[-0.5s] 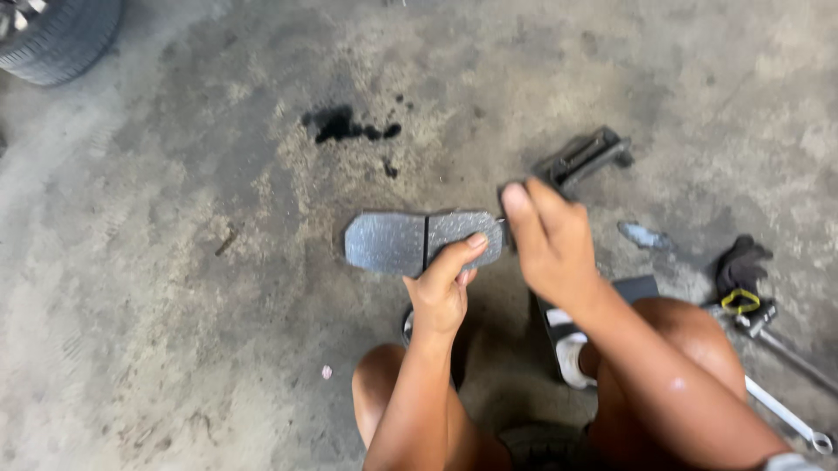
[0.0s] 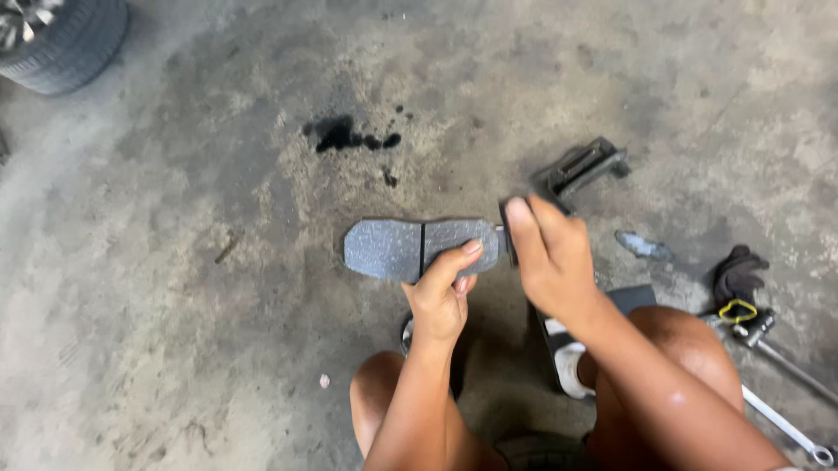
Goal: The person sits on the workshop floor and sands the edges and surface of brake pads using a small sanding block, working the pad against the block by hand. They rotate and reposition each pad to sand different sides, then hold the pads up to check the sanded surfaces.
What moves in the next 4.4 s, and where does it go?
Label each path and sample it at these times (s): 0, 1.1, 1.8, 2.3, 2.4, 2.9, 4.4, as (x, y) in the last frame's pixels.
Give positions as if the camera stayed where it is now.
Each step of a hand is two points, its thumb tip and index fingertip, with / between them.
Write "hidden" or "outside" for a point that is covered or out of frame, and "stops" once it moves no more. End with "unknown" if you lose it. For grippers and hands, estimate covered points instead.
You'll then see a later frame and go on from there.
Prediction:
grey brake pad with center groove: (422, 249) (405, 248) (411, 254) (380, 256) (395, 253) (427, 240) (359, 256)
small dark sanding block: (508, 233) (521, 252) (550, 210) (534, 245) (488, 232) hidden hidden
left hand: (470, 254)/(464, 252) (450, 239)/(446, 231) (456, 246)/(454, 240) (428, 251)/(414, 247) (431, 242)/(430, 254) (415, 220)/(435, 231) (379, 239)/(393, 261)
right hand: (515, 210)/(520, 239) (531, 233)/(523, 261) (551, 182)/(544, 221) (532, 200)/(531, 240) (512, 222)/(502, 244) (446, 225)/(440, 208) (466, 214)/(447, 240)

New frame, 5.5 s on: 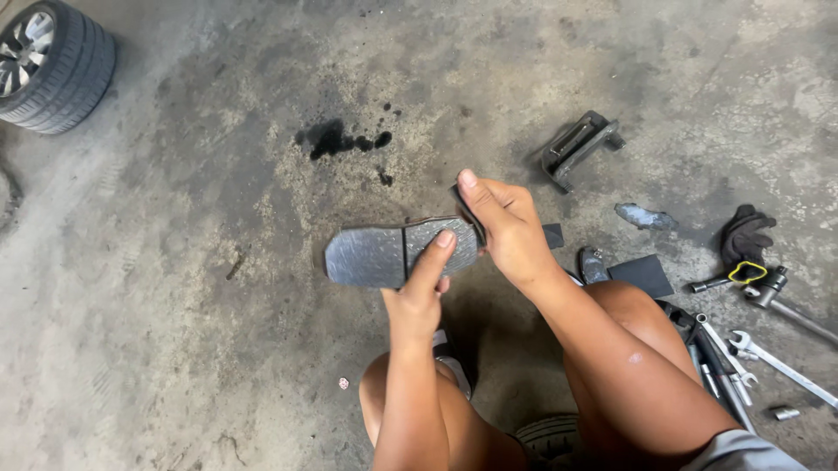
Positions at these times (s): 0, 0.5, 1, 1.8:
grey brake pad with center groove: (402, 254) (387, 243) (412, 240) (399, 243)
small dark sanding block: (469, 215) (465, 219) (477, 190) (480, 198)
left hand: (434, 234)/(427, 235) (425, 224)/(423, 236) (443, 220)/(440, 221) (430, 223)/(430, 222)
right hand: (470, 179)/(462, 226) (475, 176)/(467, 224) (489, 163)/(481, 209) (489, 167)/(487, 216)

